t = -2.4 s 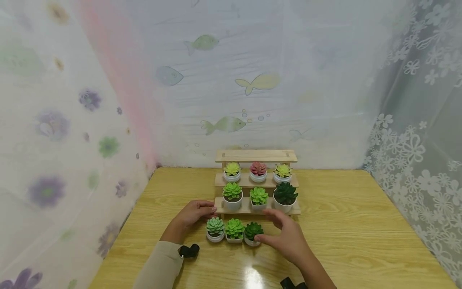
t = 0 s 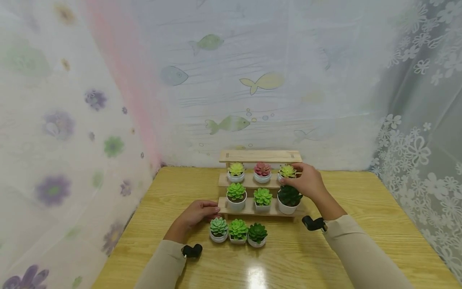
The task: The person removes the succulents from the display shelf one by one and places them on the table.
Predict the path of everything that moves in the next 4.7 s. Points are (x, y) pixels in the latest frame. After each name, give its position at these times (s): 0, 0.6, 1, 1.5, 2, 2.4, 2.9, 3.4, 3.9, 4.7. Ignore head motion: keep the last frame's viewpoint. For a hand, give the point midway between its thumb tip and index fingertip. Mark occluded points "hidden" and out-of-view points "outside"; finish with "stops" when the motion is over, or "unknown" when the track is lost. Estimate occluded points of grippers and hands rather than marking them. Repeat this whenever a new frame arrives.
yellow-green succulent with red tips in white pot: (287, 173) (286, 173) (286, 171) (287, 169) (288, 170) (289, 177) (290, 195) (287, 213) (283, 223) (280, 233)
right hand: (283, 172) (284, 171) (284, 168) (285, 166) (286, 168) (287, 175) (288, 193) (284, 210) (280, 219) (276, 230)

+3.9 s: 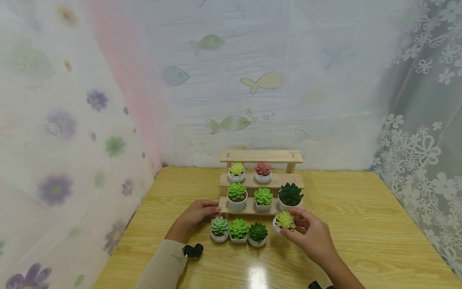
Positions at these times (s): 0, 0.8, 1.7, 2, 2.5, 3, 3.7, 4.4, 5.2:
yellow-green succulent with red tips in white pot: (284, 222) (280, 232) (278, 234) stops
right hand: (280, 219) (277, 230) (274, 232) (274, 233) (274, 234) (273, 233) (275, 226) (276, 206) (268, 177)

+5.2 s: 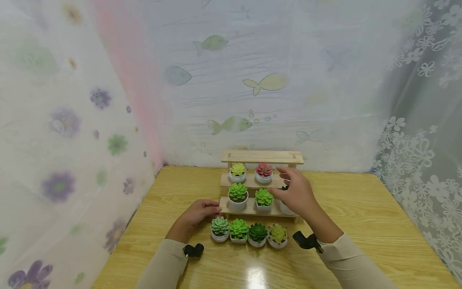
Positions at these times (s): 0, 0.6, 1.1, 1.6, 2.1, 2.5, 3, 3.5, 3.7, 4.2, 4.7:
red succulent in white pot: (264, 173) (264, 173) (264, 173) (264, 172) (264, 172) (264, 172) (267, 172) (270, 173) (273, 173) (276, 178) (283, 188)
right hand: (269, 178) (263, 169) (261, 170) (261, 174) (262, 172) (261, 173) (263, 171) (265, 171) (267, 172) (271, 177) (278, 187)

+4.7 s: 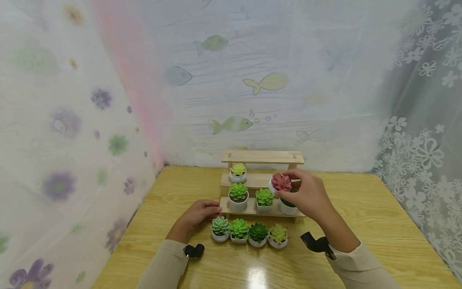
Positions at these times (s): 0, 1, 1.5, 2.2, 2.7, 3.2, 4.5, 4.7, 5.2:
red succulent in white pot: (280, 185) (292, 206) (296, 218) (299, 228) (300, 232) (300, 234) stops
right hand: (276, 184) (288, 205) (291, 217) (294, 227) (295, 230) (295, 233) stops

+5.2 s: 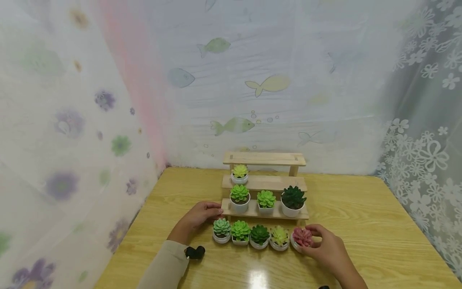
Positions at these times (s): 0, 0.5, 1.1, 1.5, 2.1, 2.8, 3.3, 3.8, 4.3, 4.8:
lime-yellow succulent in white pot: (240, 174) (240, 174) (240, 174) (240, 174) (240, 174) (240, 174) (239, 174) (239, 173) (241, 170) (251, 169)
right hand: (298, 237) (302, 237) (308, 219) (288, 198) (250, 177) (240, 173) (238, 173) (235, 172) (238, 168) (247, 164)

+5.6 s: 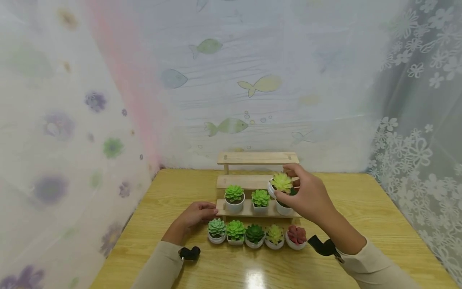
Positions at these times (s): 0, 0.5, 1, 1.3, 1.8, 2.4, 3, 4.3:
lime-yellow succulent in white pot: (280, 185) (284, 205) (267, 229) (253, 240) (240, 251) (231, 254) (223, 259) (220, 258)
right hand: (276, 180) (280, 200) (261, 223) (247, 236) (234, 247) (226, 250) (216, 256) (215, 253)

